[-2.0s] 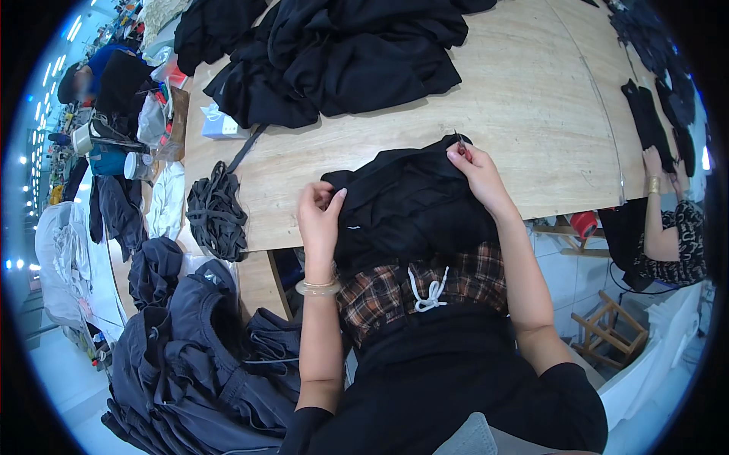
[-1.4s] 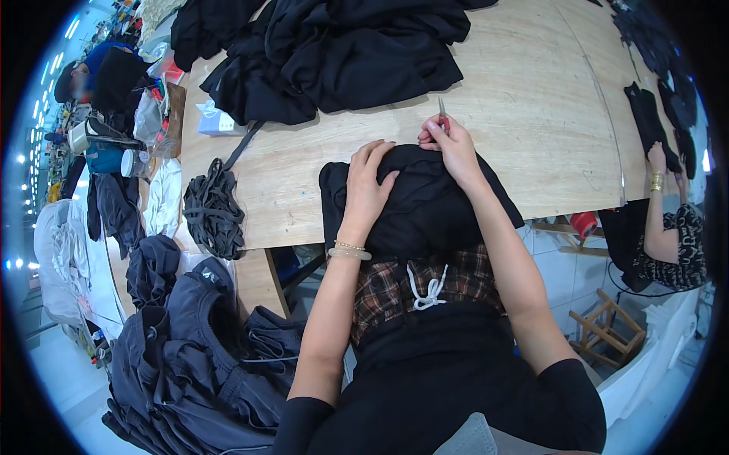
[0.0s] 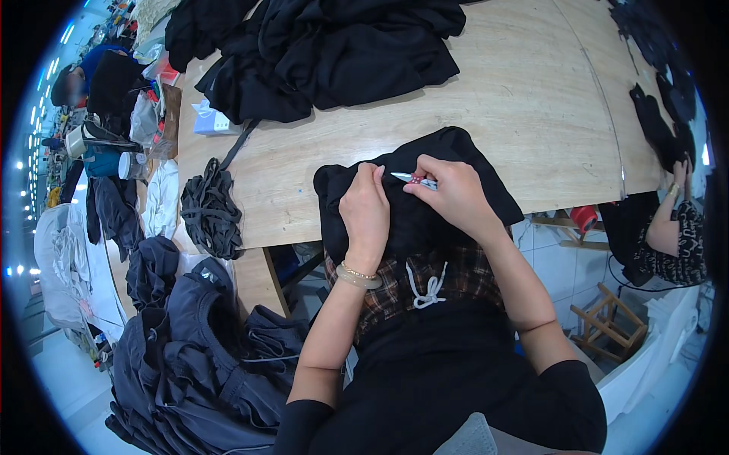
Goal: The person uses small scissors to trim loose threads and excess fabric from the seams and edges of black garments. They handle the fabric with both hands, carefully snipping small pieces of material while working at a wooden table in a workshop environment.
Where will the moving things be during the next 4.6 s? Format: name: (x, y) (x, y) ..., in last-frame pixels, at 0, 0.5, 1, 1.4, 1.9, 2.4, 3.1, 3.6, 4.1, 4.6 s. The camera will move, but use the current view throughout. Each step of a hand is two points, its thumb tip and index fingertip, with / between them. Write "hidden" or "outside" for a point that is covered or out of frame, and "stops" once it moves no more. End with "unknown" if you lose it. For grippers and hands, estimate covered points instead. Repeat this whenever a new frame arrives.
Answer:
black garment: (412, 209) (412, 208) (406, 193) (434, 203) (431, 201) (407, 196) (406, 204) stops
small red-handled thread snips: (416, 180) (412, 175) (488, 173) (500, 165) (481, 163) (484, 156) (411, 158) (419, 159) stops
left hand: (381, 168)/(376, 176) (378, 169)/(374, 176) (447, 217)/(438, 211) (451, 162)/(456, 155) (410, 117)/(413, 122) (453, 267)/(446, 266) (386, 206)/(377, 196) (386, 193)/(379, 197) (382, 193)/(378, 197) (389, 196)/(383, 194)
right hand: (409, 189)/(424, 179) (405, 181)/(421, 171) (470, 170)/(477, 166) (492, 169)/(492, 167) (471, 167)/(481, 165) (478, 162)/(481, 160) (406, 165)/(401, 167) (409, 164)/(402, 165) stops

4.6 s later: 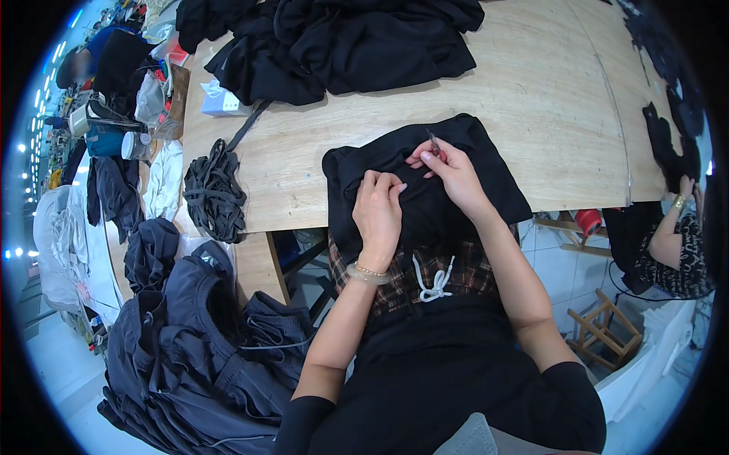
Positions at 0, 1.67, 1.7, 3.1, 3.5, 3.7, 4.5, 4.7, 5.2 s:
small red-handled thread snips: (435, 147) (409, 173) (409, 172) (438, 178) (455, 169) (448, 171) (414, 169) (409, 170) (447, 154)
left hand: (399, 186)/(393, 184) (386, 178)/(382, 182) (387, 179)/(384, 184) (387, 212)/(376, 224) (387, 186)/(391, 171) (386, 183)/(387, 173) (386, 184)/(385, 175) (387, 186)/(386, 177) (403, 179)/(396, 175)
right hand: (423, 151)/(415, 154) (403, 180)/(416, 168) (405, 176)/(417, 165) (444, 182)/(432, 191) (439, 178)/(445, 186) (439, 178)/(441, 182) (417, 175)/(425, 165) (413, 175)/(419, 165) (441, 160)/(454, 154)

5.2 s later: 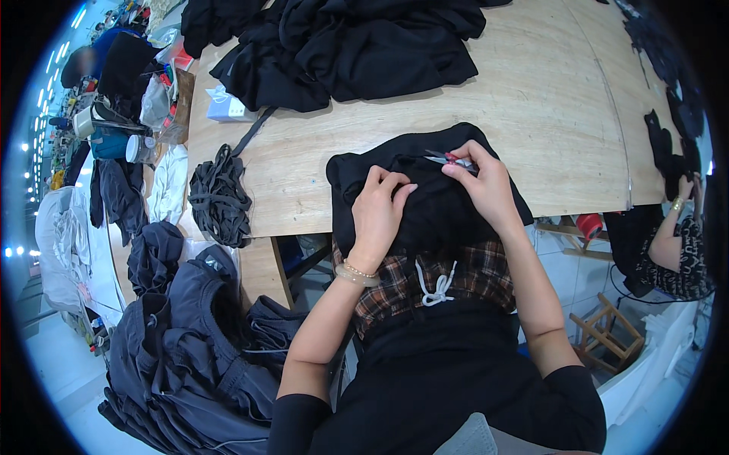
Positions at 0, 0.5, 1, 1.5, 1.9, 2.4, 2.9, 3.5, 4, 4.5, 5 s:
black garment: (426, 196) (425, 194) (425, 194) (425, 194) (412, 193) (417, 194) (419, 172) (421, 178) (418, 177) (439, 184) (436, 205)
small red-handled thread snips: (450, 160) (445, 169) (426, 175) (427, 173) (498, 137) (487, 140) (502, 98) (504, 118) (501, 129) (532, 142) (448, 183)
left hand: (406, 185)/(400, 182) (404, 193)/(419, 191) (404, 191)/(411, 198) (422, 199)/(434, 200) (298, 187)/(311, 190) (352, 178)/(343, 174) (293, 161)/(306, 150) (325, 166)/(331, 157) (424, 185)/(424, 182) (399, 158)/(409, 159) (406, 167)/(409, 163)
right hand: (444, 167)/(456, 160) (438, 177)/(448, 167) (427, 182)/(431, 168) (427, 179)/(431, 166) (485, 136)/(486, 138) (471, 137)/(478, 155) (498, 108)/(497, 102) (495, 111)/(493, 118) (488, 124)/(486, 120) (506, 136)/(503, 131) (454, 161)/(457, 152)

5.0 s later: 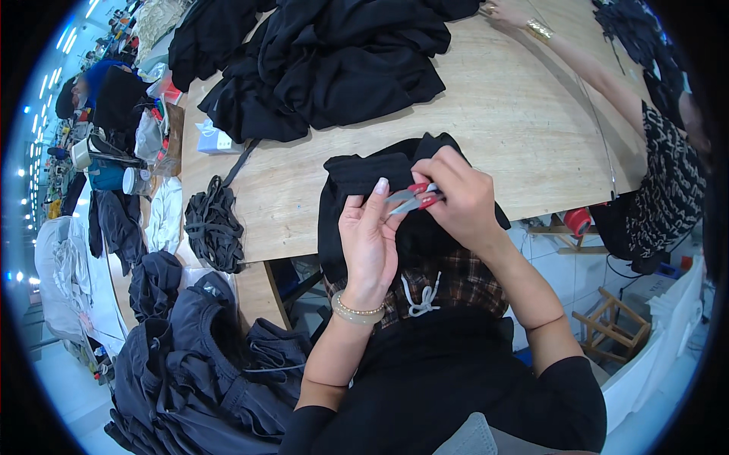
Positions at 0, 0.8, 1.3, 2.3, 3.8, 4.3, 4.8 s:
black garment: (410, 218) (411, 208) (415, 211) (410, 214) (395, 221) (394, 220) (405, 211)
small red-handled thread snips: (417, 197) (449, 156) (438, 159) (414, 178) (418, 200) (408, 202) (495, 162)
left hand: (377, 186)/(380, 182) (397, 202)/(387, 197) (387, 182)/(386, 177) (381, 180)/(381, 177) (363, 225)/(361, 216) (375, 226)/(375, 215) (359, 254)/(365, 258)
right hand: (421, 176)/(422, 167) (429, 174)/(426, 177) (430, 172)/(438, 160) (414, 191)/(425, 175) (412, 207)/(422, 190) (403, 209)/(412, 193) (475, 159)/(495, 172)

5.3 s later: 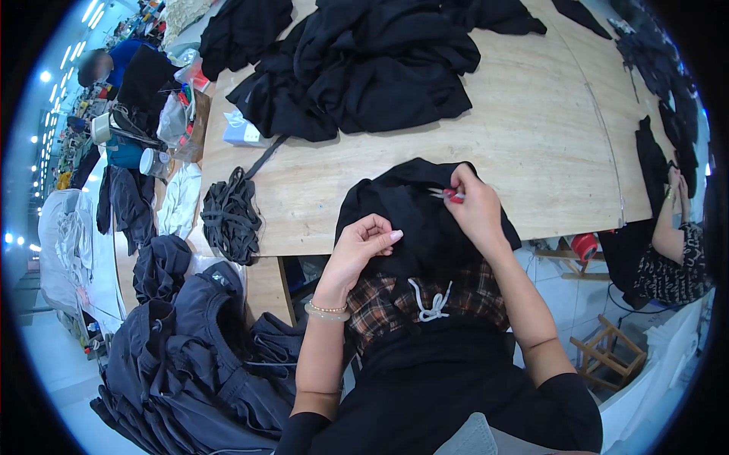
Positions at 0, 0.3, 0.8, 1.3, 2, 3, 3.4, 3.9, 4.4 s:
black garment: (421, 218) (423, 213) (423, 214) (422, 210) (431, 217) (436, 222) (436, 222) (430, 222) (410, 217)
small red-handled thread snips: (451, 195) (486, 152) (478, 157) (509, 176) (496, 172) (465, 177) (460, 176) (454, 175) (448, 159)
left hand: (396, 231)/(391, 232) (330, 237)/(321, 239) (334, 253)/(333, 250) (291, 224)/(289, 226) (451, 188)/(449, 166) (437, 181)/(437, 175) (436, 182)/(435, 176) (429, 182)/(429, 175) (349, 184)/(357, 183)
right hand: (450, 192)/(461, 181) (475, 155)/(482, 147) (469, 155)/(467, 156) (492, 177)/(486, 170) (481, 176)/(466, 163) (466, 185)/(477, 171) (463, 184)/(471, 169) (457, 184)/(465, 169) (445, 168)/(449, 169)

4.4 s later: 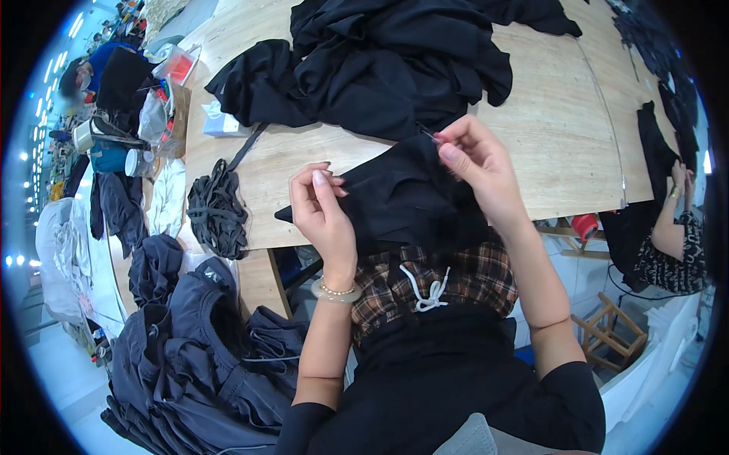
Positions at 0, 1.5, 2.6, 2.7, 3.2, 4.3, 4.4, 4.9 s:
black garment: (399, 205) (399, 204) (395, 198) (397, 198) (402, 199) (416, 195) (420, 193) (426, 194)
small red-handled thread snips: (439, 139) (407, 178) (492, 163) (474, 168) (531, 148) (506, 102) (503, 106) (438, 266)
left hand: (331, 172)/(340, 169) (375, 192)/(371, 194) (283, 218)/(285, 220) (286, 210)/(289, 213) (245, 220)/(254, 220) (353, 207)/(348, 203) (353, 198)/(350, 198) (379, 208)/(361, 194)
right hand: (435, 149)/(440, 150) (407, 186)/(417, 174) (470, 162)/(480, 166) (458, 168)/(468, 162) (507, 138)/(507, 147) (460, 94)/(466, 100) (462, 102)/(468, 105) (422, 285)/(421, 275)

